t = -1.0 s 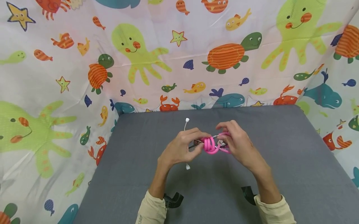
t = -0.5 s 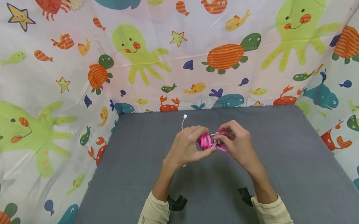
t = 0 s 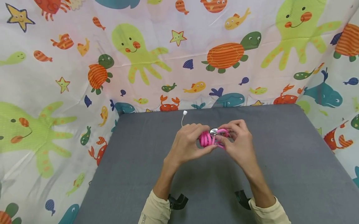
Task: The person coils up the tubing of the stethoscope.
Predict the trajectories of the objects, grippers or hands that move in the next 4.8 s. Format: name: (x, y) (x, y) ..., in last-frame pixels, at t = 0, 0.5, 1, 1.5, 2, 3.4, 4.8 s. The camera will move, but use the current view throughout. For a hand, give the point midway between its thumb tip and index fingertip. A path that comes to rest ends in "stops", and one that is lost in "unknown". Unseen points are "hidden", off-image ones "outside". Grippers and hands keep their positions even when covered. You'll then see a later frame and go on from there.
left hand: (213, 139) (212, 141) (214, 144) (216, 147) (215, 144) (217, 144) (213, 144)
right hand: (218, 133) (220, 133) (222, 136) (226, 139) (222, 138) (225, 137) (217, 140)

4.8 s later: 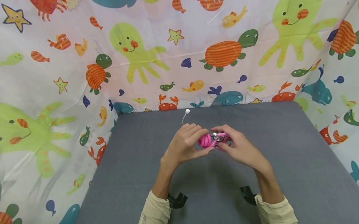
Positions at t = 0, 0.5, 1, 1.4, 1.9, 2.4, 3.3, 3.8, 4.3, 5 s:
right hand: (215, 138) (218, 135) (219, 141) (220, 143) (218, 139) (219, 136) (228, 135) (220, 139) (219, 141) unknown

